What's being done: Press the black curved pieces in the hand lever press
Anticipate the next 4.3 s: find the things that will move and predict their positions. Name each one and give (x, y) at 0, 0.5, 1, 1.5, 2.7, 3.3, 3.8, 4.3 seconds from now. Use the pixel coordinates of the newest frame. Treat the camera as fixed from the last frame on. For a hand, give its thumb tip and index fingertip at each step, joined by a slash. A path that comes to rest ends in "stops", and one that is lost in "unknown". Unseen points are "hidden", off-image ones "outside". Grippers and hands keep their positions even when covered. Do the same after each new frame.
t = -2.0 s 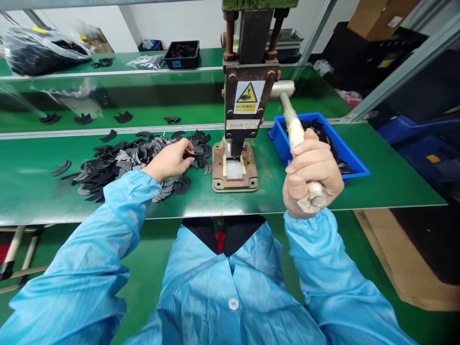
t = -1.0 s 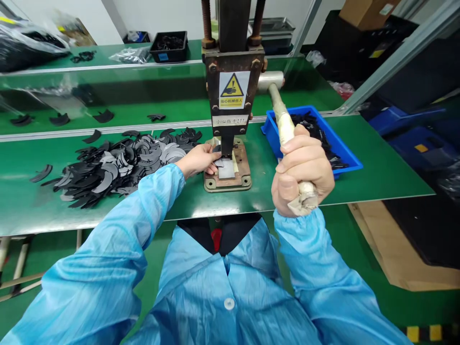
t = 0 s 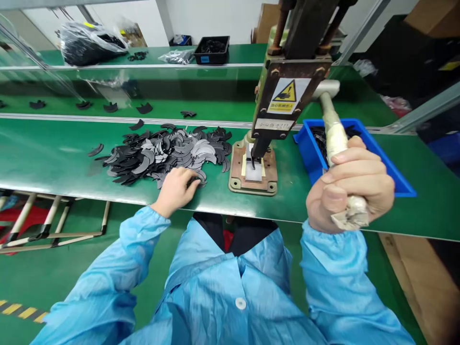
tape-wrapped press lever: (336, 139) (337, 138) (337, 139) (337, 138) (338, 136) (338, 140) (337, 140) outside
black curved piece: hidden (212, 153) (231, 155) (242, 157) (242, 156) (244, 159) (243, 159) (236, 159)
left hand: (200, 179)/(199, 176) (208, 161)/(213, 152) (238, 153)/(228, 156) (247, 157)/(240, 158) (252, 156)/(243, 156) (252, 158)/(244, 157) (252, 158)/(244, 158) (246, 156)/(236, 161)
right hand: (328, 192)/(328, 191) (327, 192)/(329, 191) (326, 192)/(329, 189) (328, 192)/(330, 190) (328, 191)/(329, 191) (331, 190)/(329, 190) (329, 192)/(330, 192) outside

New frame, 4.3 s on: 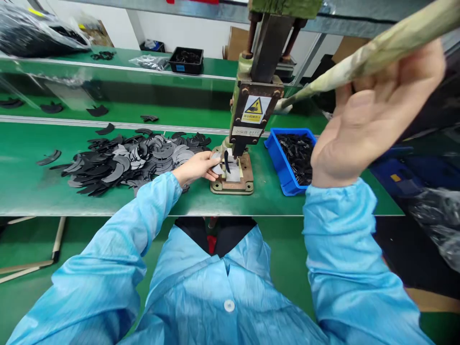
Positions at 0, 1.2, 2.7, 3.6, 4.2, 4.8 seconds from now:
tape-wrapped press lever: (359, 63) (363, 76) stops
black curved piece: (227, 161) (227, 195) (193, 122) stops
black curved piece: (217, 162) (220, 196) hidden hidden hidden hidden
thin black plastic strip: hidden hidden hidden (306, 161) (240, 197) (231, 207)
left hand: (226, 160)/(217, 164) (224, 188)/(214, 190) (218, 157)/(216, 158) (214, 191)/(212, 199) (224, 207)/(224, 199) (227, 210)/(227, 207)
right hand: (351, 109)/(395, 64) (229, 200)/(228, 197) (269, 190)/(265, 187) (303, 159)/(305, 160) (253, 196)/(249, 202) (238, 206)/(237, 209)

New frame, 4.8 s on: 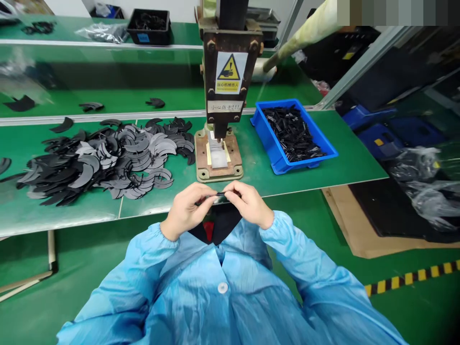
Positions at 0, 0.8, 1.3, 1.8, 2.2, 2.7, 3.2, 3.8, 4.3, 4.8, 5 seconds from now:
tape-wrapped press lever: (316, 25) (310, 95) (281, 115) stops
thin black plastic strip: (220, 194) (216, 146) hidden hidden hidden hidden hidden hidden hidden hidden hidden
black curved piece: hidden hidden hidden (189, 160) (193, 157) (195, 156) (194, 158) (200, 157) (212, 147) stops
left hand: (215, 197)/(216, 194) (210, 149)/(217, 148) (184, 155)/(184, 150) (191, 164)/(191, 156) (194, 162)/(193, 159) (195, 162)/(189, 162) (199, 165)/(195, 163) (207, 155)/(194, 157) (218, 141)/(209, 144) (222, 144)/(215, 143) (221, 142)/(214, 145)
right hand: (227, 191)/(226, 195) (323, 118)/(325, 129) (275, 165)/(281, 167) (276, 165)/(279, 167) (277, 163)/(280, 167) (276, 165)/(280, 168) (277, 165)/(280, 168) (277, 166)/(280, 167) (277, 166)/(279, 167) (284, 165)/(279, 166) (281, 166)/(279, 166)

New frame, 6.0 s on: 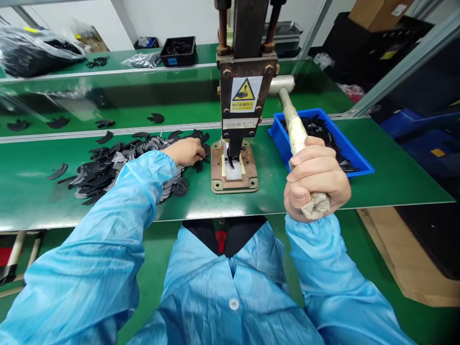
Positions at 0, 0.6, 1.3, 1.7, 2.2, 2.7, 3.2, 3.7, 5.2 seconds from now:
tape-wrapped press lever: (297, 133) (297, 132) (296, 133) (296, 131) (350, 97) (394, 2) stops
black curved piece: (231, 160) (231, 160) (231, 160) (231, 160) (229, 159) (219, 181) (223, 189) (228, 187) hidden
black curved piece: (204, 151) (215, 161) (221, 159) (221, 158) (220, 160) (206, 184) (220, 195) (219, 189) hidden
left hand: (199, 158)/(204, 156) (217, 160)/(209, 157) (227, 156)/(215, 156) (228, 157)/(215, 157) (228, 156)/(216, 159) (214, 180)/(204, 183) (220, 188)/(209, 198) (224, 185)/(216, 190) unknown
right hand: (294, 189)/(295, 188) (294, 189)/(296, 188) (292, 188)/(295, 189) (293, 189)/(297, 187) (358, 119)/(416, 47) (228, 192)/(228, 178) (226, 197)/(228, 192) (242, 195)/(243, 183) (330, 158)/(327, 155)

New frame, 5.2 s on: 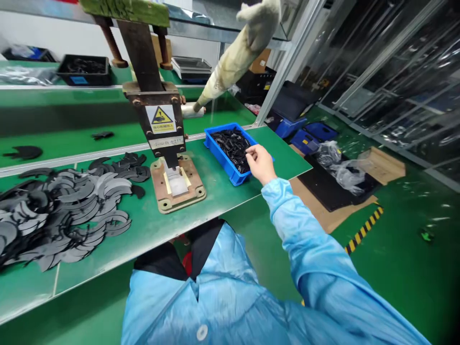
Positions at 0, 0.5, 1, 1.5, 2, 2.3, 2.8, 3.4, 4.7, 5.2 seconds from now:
tape-wrapped press lever: (231, 65) (231, 65) (231, 65) (231, 65) (231, 65) (231, 65) (231, 65) (237, 60) (215, 141) (206, 151)
thin black plastic strip: hidden hidden (247, 152) (177, 204) (173, 214) (174, 215) (172, 212) (167, 171) hidden hidden
right hand: (246, 155)/(245, 153) (245, 154)/(247, 151) (244, 153)/(246, 150) (186, 202)/(187, 199) (180, 209)/(180, 209) (181, 208)/(180, 210) (174, 212)/(171, 213) (258, 34)/outside (211, 182)/(219, 184) (192, 189)/(208, 188)

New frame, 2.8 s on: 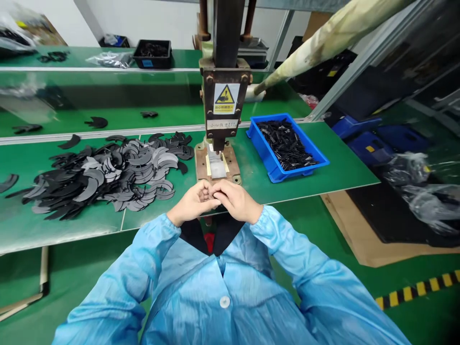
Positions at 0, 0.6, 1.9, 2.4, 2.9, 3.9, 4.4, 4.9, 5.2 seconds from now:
tape-wrapped press lever: (323, 46) (336, 34) (276, 132) (251, 142) (261, 138) (268, 134) (268, 136) (269, 131) (270, 132)
thin black plastic strip: (213, 195) (211, 156) hidden hidden hidden hidden hidden hidden hidden
left hand: (220, 203)/(212, 194) (209, 161)/(212, 161) (163, 189)/(171, 180) unknown

